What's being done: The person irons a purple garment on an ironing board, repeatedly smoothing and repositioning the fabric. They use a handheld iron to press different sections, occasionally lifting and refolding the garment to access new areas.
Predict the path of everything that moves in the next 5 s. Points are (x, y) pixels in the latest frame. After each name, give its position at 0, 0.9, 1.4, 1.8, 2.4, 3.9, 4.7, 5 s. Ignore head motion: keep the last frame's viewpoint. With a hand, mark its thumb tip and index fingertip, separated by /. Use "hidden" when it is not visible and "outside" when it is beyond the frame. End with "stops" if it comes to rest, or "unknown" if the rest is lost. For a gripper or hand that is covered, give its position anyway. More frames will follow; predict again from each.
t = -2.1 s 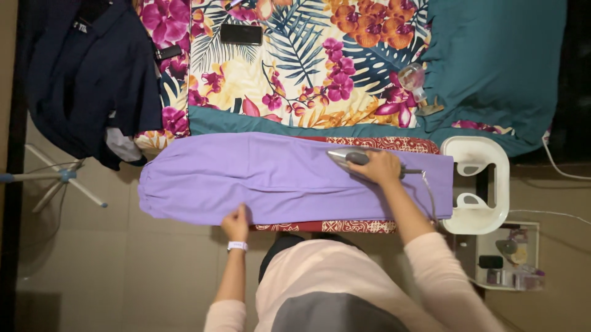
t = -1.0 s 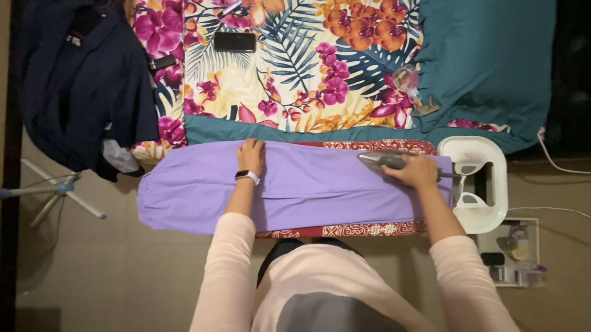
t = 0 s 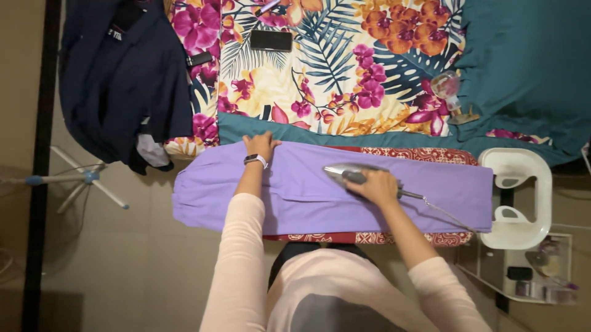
gray and silver clothes iron: (357, 178) (336, 186) (302, 170) (299, 171) (303, 169) (297, 161) (294, 181) (283, 174)
purple trousers: (329, 191) (322, 192) (323, 190) (336, 194) (341, 193) (335, 193) (338, 190) (332, 191)
left hand: (281, 141)/(272, 142) (267, 139)/(261, 140) (253, 140)/(247, 138) (195, 173)/(189, 179) (188, 180)/(184, 180) (181, 185)/(180, 187) (181, 185)/(180, 186) (182, 180)/(171, 176)
right hand: (346, 185)/(364, 179) (323, 198)/(337, 187) (290, 173)/(307, 170) (287, 176)/(307, 173) (292, 173)/(310, 168) (285, 162)/(307, 161) (280, 189)/(298, 182) (268, 179)/(286, 174)

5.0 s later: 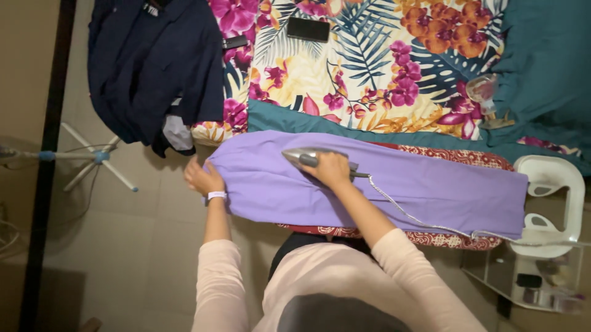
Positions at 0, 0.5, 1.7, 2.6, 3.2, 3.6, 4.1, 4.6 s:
gray and silver clothes iron: (316, 162) (354, 150) (445, 180) (441, 209) (436, 214) (441, 211) (440, 210) (429, 188)
purple trousers: (362, 186) (362, 186) (362, 186) (343, 181) (351, 186) stops
left hand: (208, 161)/(197, 155) (307, 137)/(305, 133) (350, 142)/(344, 140) (243, 192)/(225, 199) (216, 206)/(215, 209) (208, 196)/(206, 198) (198, 166)/(188, 174) (189, 172)/(176, 165)
right hand: (302, 166)/(318, 163) (341, 150)/(362, 150) (433, 189)/(447, 181) (431, 223)/(441, 209) (427, 225)/(443, 214) (430, 216)/(448, 210) (435, 205)/(451, 215) (433, 177)/(440, 191)

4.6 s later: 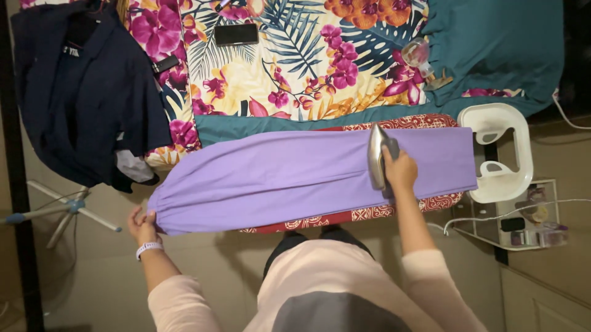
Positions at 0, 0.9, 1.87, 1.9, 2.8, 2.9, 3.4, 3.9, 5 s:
gray and silver clothes iron: (382, 159) (374, 173) (373, 151) (373, 149) (390, 164) (393, 155) (427, 155) (348, 198) (288, 217)
left hand: (152, 208)/(136, 205) (220, 160)/(217, 154) (339, 136)/(337, 137) (340, 136)/(337, 137) (339, 141)/(336, 139) (333, 140)/(330, 139) (285, 150)/(276, 140) (183, 225)/(180, 238) (168, 236)/(184, 229)
right hand: (382, 147)/(394, 158) (372, 164)/(384, 175) (371, 147)/(382, 156) (370, 143)/(382, 152) (381, 162)/(394, 165) (386, 154)/(399, 158) (425, 148)/(437, 157) (340, 214)/(351, 198) (281, 233)/(294, 216)

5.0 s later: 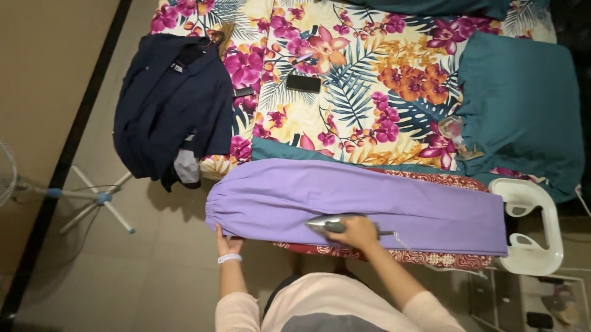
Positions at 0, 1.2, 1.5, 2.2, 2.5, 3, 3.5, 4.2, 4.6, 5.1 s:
gray and silver clothes iron: (338, 226) (290, 223) (280, 225) (315, 228) (317, 184) (309, 180) (300, 176) (302, 171) (319, 169) (294, 163)
purple trousers: (353, 207) (361, 205) (359, 207) (360, 205) (367, 206) (368, 203) (366, 205) (364, 203) stops
left hand: (215, 219)/(225, 222) (227, 221)/(228, 231) (229, 215)/(223, 220) (221, 209)/(205, 203) (233, 182)/(224, 190) (221, 180)/(217, 181) stops
right hand: (329, 238)/(343, 228) (300, 229)/(317, 224) (291, 229)/(308, 225) (324, 234)/(340, 231) (325, 192)/(345, 187) (315, 198)/(332, 189) (304, 193)/(323, 189) (306, 195)/(321, 189) (323, 195)/(339, 189) (289, 187)/(306, 183)

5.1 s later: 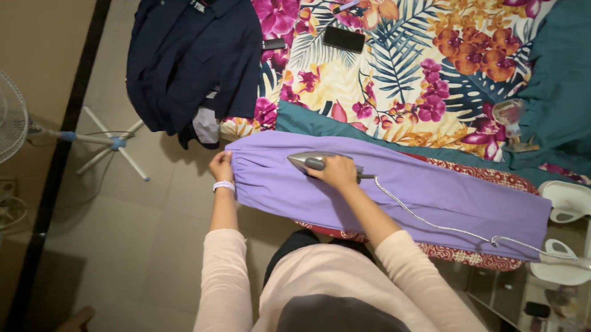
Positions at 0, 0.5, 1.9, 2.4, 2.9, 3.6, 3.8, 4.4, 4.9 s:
gray and silver clothes iron: (319, 164) (396, 161) outside outside stops
purple trousers: (383, 193) (391, 194) (391, 194) (395, 192) (413, 178) (406, 168) (412, 168) (414, 172) (408, 173)
left hand: (231, 150)/(228, 150) (240, 153)/(228, 147) (294, 201)/(293, 194) (258, 193)/(257, 191) (240, 179)/(243, 170) (231, 189)/(240, 167) (247, 192)/(249, 158) (261, 186)/(250, 174) (244, 170)/(241, 163)
right hand: (307, 171)/(326, 167) (375, 166)/(395, 166) (584, 226)/outside (498, 266)/(500, 230) (564, 232)/(560, 219) (554, 223)/(556, 214) (562, 217)/(564, 209) (562, 225)/(566, 218) (560, 231)/(563, 224)

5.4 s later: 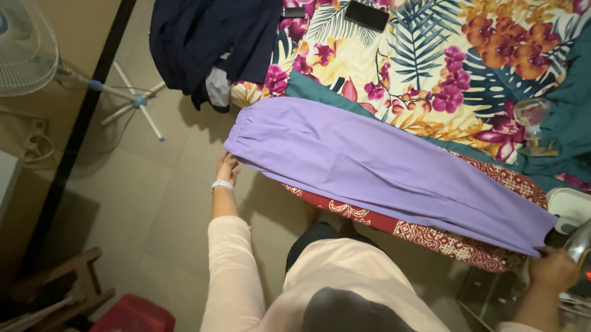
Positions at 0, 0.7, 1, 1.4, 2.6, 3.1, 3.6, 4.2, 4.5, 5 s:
purple trousers: (386, 171) (384, 176) (382, 175) (373, 179) (366, 211) (357, 203) (366, 203) (356, 197) (359, 195) (393, 198)
left hand: (235, 158)/(230, 149) (220, 151)/(239, 151) (235, 148)/(238, 147) (228, 154)/(223, 145) (217, 113)/(215, 100) (229, 99)/(231, 92) (344, 153)/(341, 149) (352, 150)/(350, 149) (353, 147)/(353, 146) (405, 154)/(413, 169)
right hand: (536, 254)/(542, 248) (536, 260)/(543, 254) (532, 261)/(534, 254) (533, 269)/(537, 263) (554, 269)/(561, 264) (524, 242)/(536, 241) (516, 261)/(537, 259) (478, 271)/(502, 286) (491, 277)/(500, 285) (454, 234)/(456, 224)

